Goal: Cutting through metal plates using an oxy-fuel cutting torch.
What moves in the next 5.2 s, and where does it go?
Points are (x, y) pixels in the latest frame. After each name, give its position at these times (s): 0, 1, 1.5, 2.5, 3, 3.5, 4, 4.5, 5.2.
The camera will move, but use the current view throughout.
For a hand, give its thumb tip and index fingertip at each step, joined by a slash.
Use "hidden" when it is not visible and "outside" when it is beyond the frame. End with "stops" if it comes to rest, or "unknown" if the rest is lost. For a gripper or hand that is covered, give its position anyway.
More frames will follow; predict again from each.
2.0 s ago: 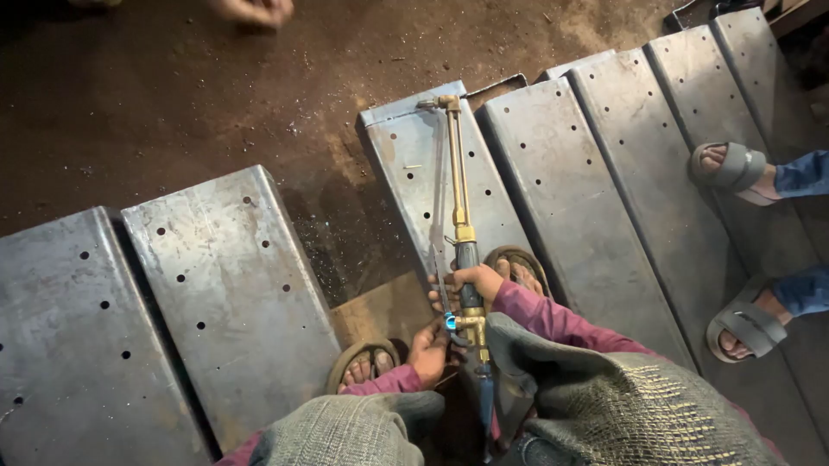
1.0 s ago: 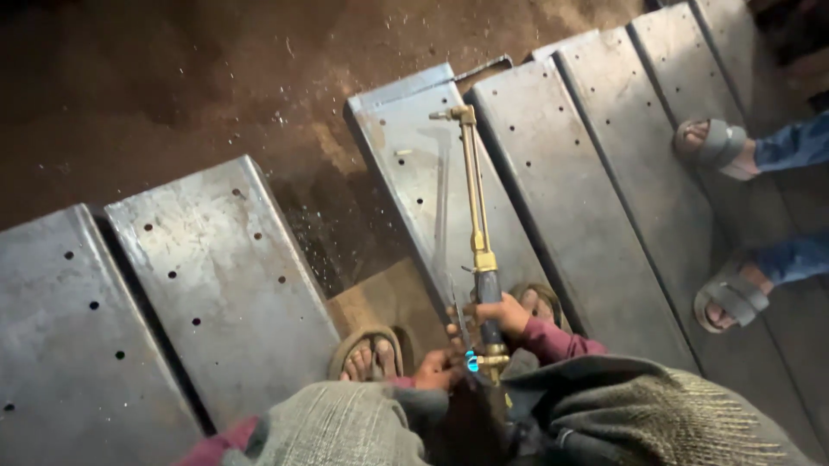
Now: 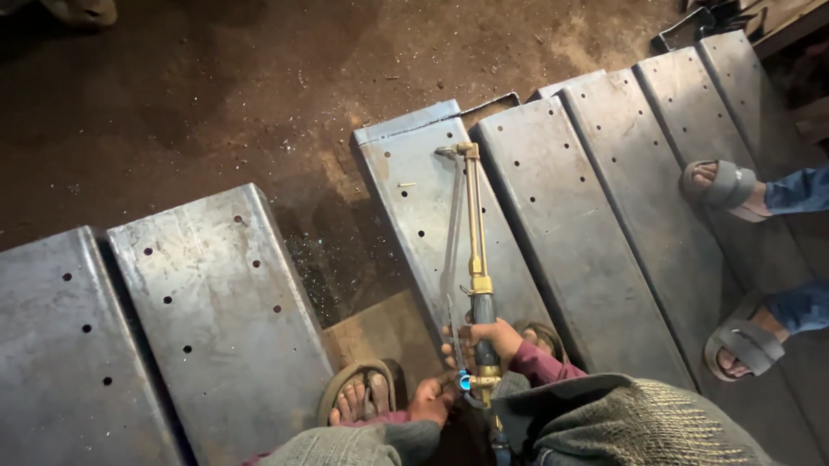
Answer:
left hand: (456, 390)/(460, 374) (455, 390)/(459, 375) (456, 396)/(460, 380) (463, 393)/(470, 373) (464, 381)/(467, 370) (461, 371)/(467, 369) (458, 366)/(469, 372) (458, 366)/(466, 369) (449, 378)/(456, 383)
right hand: (468, 337)/(446, 331) (470, 337)/(451, 330) (469, 343)/(449, 335) (467, 329)/(459, 327) (468, 330)/(458, 322) (461, 324)/(450, 322) (458, 319)/(455, 319) (461, 329)/(443, 321) (469, 334)/(439, 324)

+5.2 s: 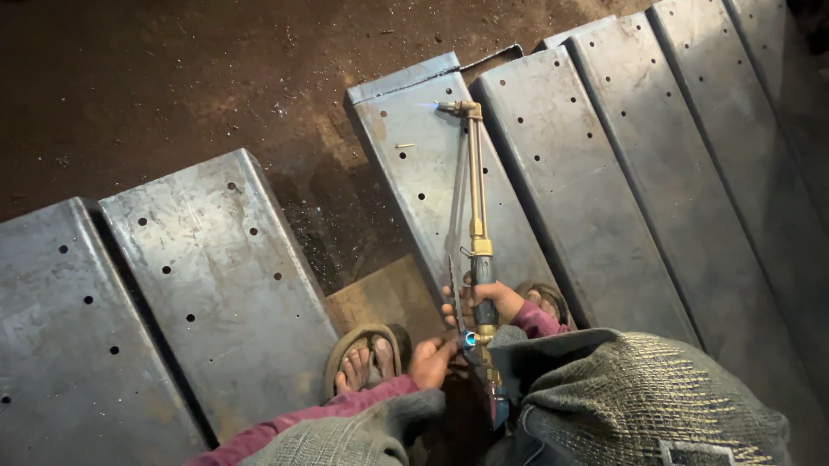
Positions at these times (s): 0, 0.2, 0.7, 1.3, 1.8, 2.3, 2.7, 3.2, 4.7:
left hand: (455, 344)/(463, 348) (459, 341)/(467, 336) (458, 338)/(467, 336) (459, 340)/(468, 337) (458, 336)/(465, 334) (442, 336)/(438, 325) (456, 339)/(448, 317) (471, 346)/(466, 325) (456, 340)/(464, 333)
right hand: (475, 301)/(445, 291) (477, 299)/(459, 284) (475, 299)/(463, 282) (475, 300)/(463, 282) (473, 300)/(463, 279) (468, 302)/(458, 281) (467, 297)/(458, 276) (468, 294)/(447, 289) (478, 296)/(446, 287)

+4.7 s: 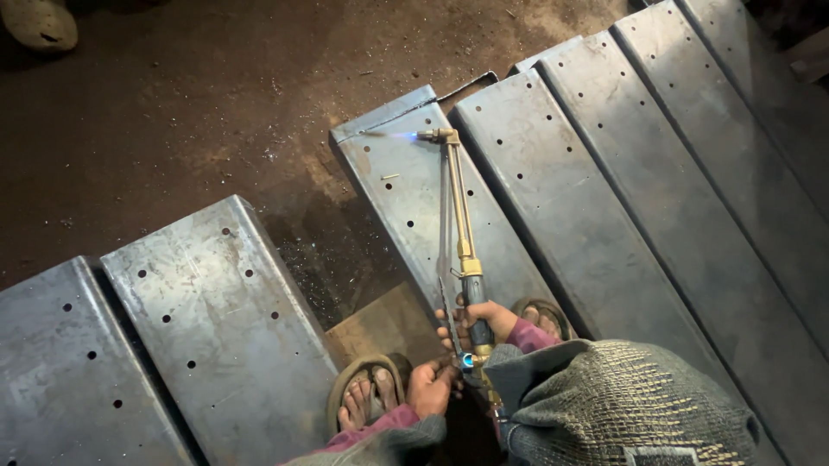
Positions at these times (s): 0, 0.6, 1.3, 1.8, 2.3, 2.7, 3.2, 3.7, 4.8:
brass oxy-fuel cutting torch: (469, 261) (467, 263) (466, 265) (469, 267) (473, 266) (472, 262) (469, 262) (470, 261) (342, 275)
left hand: (455, 368)/(462, 360) (453, 369)/(460, 360) (452, 374)/(457, 375) (456, 373)/(463, 364) (458, 371)/(466, 365) (449, 361)/(445, 351) (468, 368)/(461, 349) (470, 368)/(462, 351) (360, 295)/(361, 268)
right hand: (469, 321)/(438, 315) (465, 322)/(436, 318) (467, 321)/(449, 307) (471, 327)/(439, 320) (472, 326)/(441, 320) (471, 321)/(441, 315) (470, 319)/(453, 303) (471, 319)/(456, 302) (356, 355)/(364, 303)

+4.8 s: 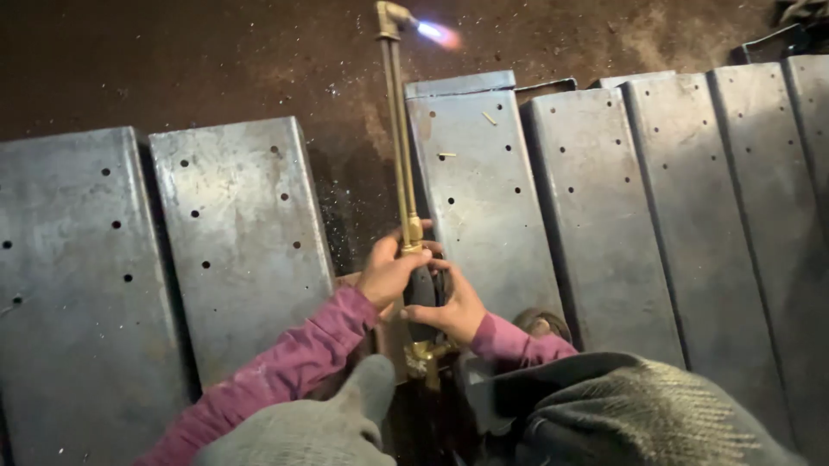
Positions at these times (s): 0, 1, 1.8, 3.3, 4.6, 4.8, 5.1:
left hand: (425, 254)/(430, 226) (433, 250)/(390, 221) (438, 253)/(404, 229) (440, 257)/(413, 235) stops
right hand: (407, 312)/(423, 262) (422, 289)/(452, 232) (424, 285)/(457, 252) (408, 285)/(452, 260) stops

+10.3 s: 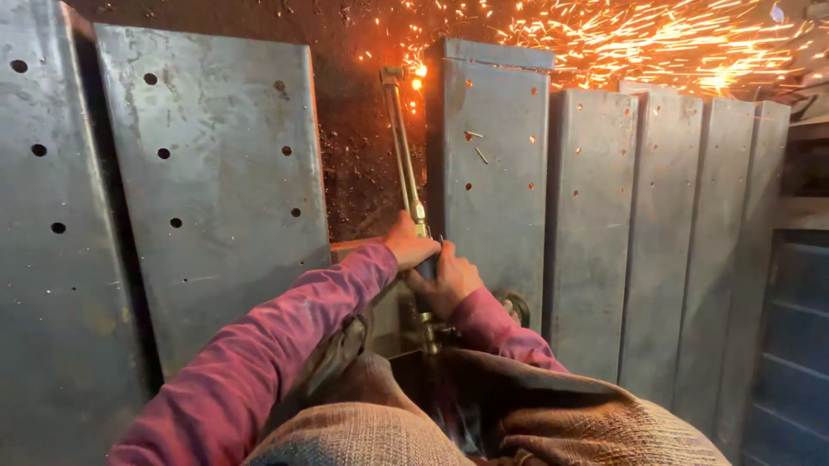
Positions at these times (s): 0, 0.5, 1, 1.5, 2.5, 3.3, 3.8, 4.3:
left hand: (435, 245)/(408, 221) (433, 248)/(409, 223) (434, 248)/(417, 233) (430, 247)/(420, 233) (425, 247)/(412, 233) (425, 249)/(411, 239) (422, 250)/(406, 230) (422, 252)/(400, 229)

